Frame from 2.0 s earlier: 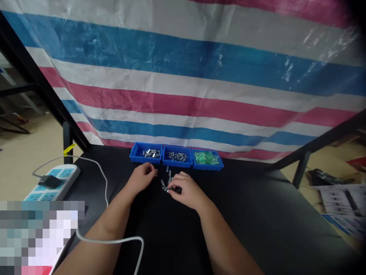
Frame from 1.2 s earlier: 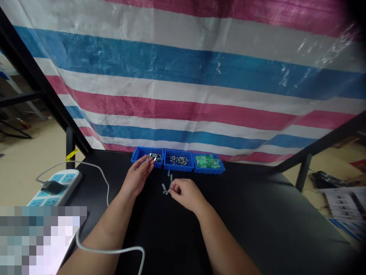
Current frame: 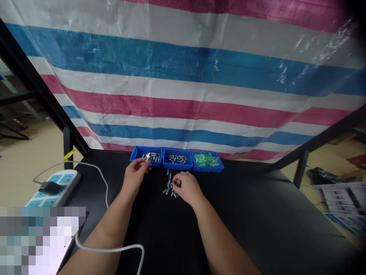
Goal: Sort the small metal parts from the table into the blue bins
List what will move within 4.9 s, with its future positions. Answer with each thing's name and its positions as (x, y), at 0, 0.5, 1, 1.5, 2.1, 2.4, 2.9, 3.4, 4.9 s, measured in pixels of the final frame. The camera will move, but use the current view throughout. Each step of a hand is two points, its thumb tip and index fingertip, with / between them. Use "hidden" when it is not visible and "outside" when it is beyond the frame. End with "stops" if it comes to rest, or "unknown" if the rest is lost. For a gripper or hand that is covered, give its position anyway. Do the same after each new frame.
left hand: (150, 161)/(148, 159) (159, 170)/(159, 167) (163, 186)/(169, 183) (156, 164)/(153, 163) (161, 174)/(162, 172) (164, 182)/(172, 173) (162, 178)/(162, 174) (160, 171)/(159, 169) (158, 177)/(162, 173)
right hand: (175, 184)/(174, 183) (178, 170)/(179, 167) (180, 183)/(177, 182) (178, 181)/(178, 184) (179, 169)/(180, 160) (182, 176)/(180, 175) (182, 186)/(178, 184) (180, 178)/(181, 177) (183, 178)/(183, 180)

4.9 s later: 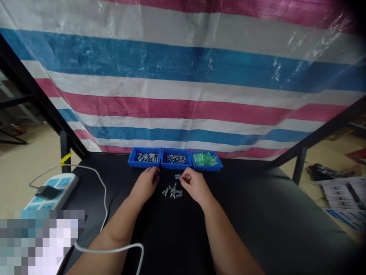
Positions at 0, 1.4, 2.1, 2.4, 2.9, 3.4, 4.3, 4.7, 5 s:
left hand: (157, 178)/(161, 173) (159, 194)/(172, 188) (166, 188)/(170, 188) (169, 198)/(173, 194) (164, 174)/(163, 177) (146, 160)/(143, 154) (167, 183)/(172, 176) (164, 174)/(163, 175) (148, 164)/(148, 164)
right hand: (181, 179)/(182, 180) (178, 186)/(174, 184) (186, 173)/(184, 172) (187, 172)/(185, 172) (183, 173)/(182, 174) (181, 169)/(180, 160) (177, 180)/(175, 177) (178, 177)/(176, 174) (173, 189)/(170, 186)

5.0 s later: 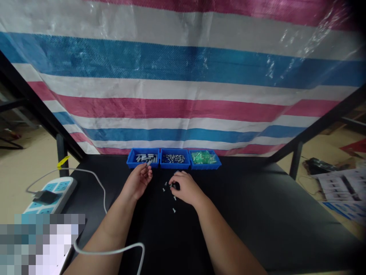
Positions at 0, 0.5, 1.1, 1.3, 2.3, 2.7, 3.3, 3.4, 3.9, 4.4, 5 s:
left hand: (147, 164)/(147, 165) (145, 162)/(144, 157) (165, 178)/(169, 174) (168, 185)/(175, 180) (166, 189)/(168, 173) (163, 190)/(165, 172) (158, 189)/(166, 172) (156, 188)/(166, 172) (155, 184)/(165, 174) (163, 172)/(160, 173) (154, 167)/(146, 152)
right hand: (172, 188)/(170, 186) (177, 175)/(175, 174) (187, 169)/(184, 168) (184, 177)/(181, 176) (184, 184)/(182, 179) (184, 182)/(181, 180) (182, 194)/(181, 187) (182, 195)/(180, 186) (181, 176)/(177, 174) (171, 183)/(168, 179) (167, 186)/(164, 187)

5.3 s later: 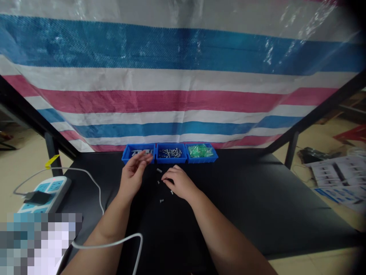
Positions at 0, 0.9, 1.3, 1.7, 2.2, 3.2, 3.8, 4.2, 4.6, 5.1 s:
left hand: (147, 162)/(145, 151) (148, 159)/(145, 163) (143, 157)/(143, 152) (159, 179)/(165, 176) (161, 178)/(162, 178) (167, 177)/(166, 176) (142, 159)/(138, 158) (140, 158)/(136, 151) (150, 166)/(150, 165) (168, 187)/(175, 178)
right hand: (164, 180)/(162, 181) (170, 166)/(172, 168) (171, 163)/(172, 154) (176, 172)/(171, 170) (174, 174)/(172, 175) (166, 177)/(162, 176) (179, 162)/(179, 162) (179, 160)/(180, 153) (181, 167)/(180, 168) (178, 185)/(178, 179)

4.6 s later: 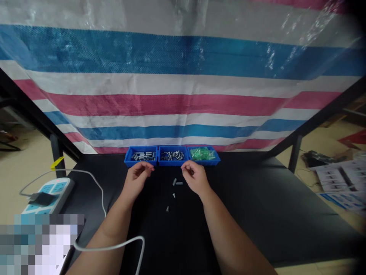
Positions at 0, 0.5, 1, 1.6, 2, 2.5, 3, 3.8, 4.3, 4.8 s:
blue bin of metal spacers: (141, 156) (141, 156) (141, 156) (141, 156) (141, 156) (141, 156) (141, 156) (141, 156) (140, 189) (153, 190)
metal spacer: (174, 182) (174, 182) (161, 171) (142, 155) hidden hidden hidden hidden hidden hidden
metal spacer: (179, 183) (179, 183) (179, 183) (179, 183) (172, 179) (162, 173) (154, 167) hidden hidden hidden
left hand: (152, 169)/(152, 168) (170, 190)/(177, 181) (158, 177)/(161, 176) (143, 160)/(141, 156) (158, 169)/(159, 167) (177, 189)/(184, 186) (155, 169)/(156, 165) (145, 169)/(146, 159) (144, 216)/(145, 198) unknown
right hand: (183, 170)/(182, 171) (180, 188)/(180, 182) (174, 193)/(172, 194) (179, 165)/(179, 156) (167, 193)/(170, 191) (162, 223)/(165, 221) (175, 186)/(173, 183) (179, 174)/(177, 158) (178, 195)/(180, 177) (164, 218)/(172, 188)

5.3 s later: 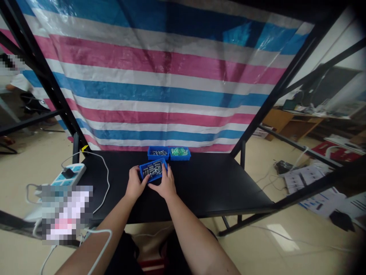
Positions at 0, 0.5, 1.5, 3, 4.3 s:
right hand: (149, 185)/(164, 164) (148, 187)/(164, 165) (151, 183)/(166, 168) (150, 183)/(158, 170) (150, 182)/(159, 171)

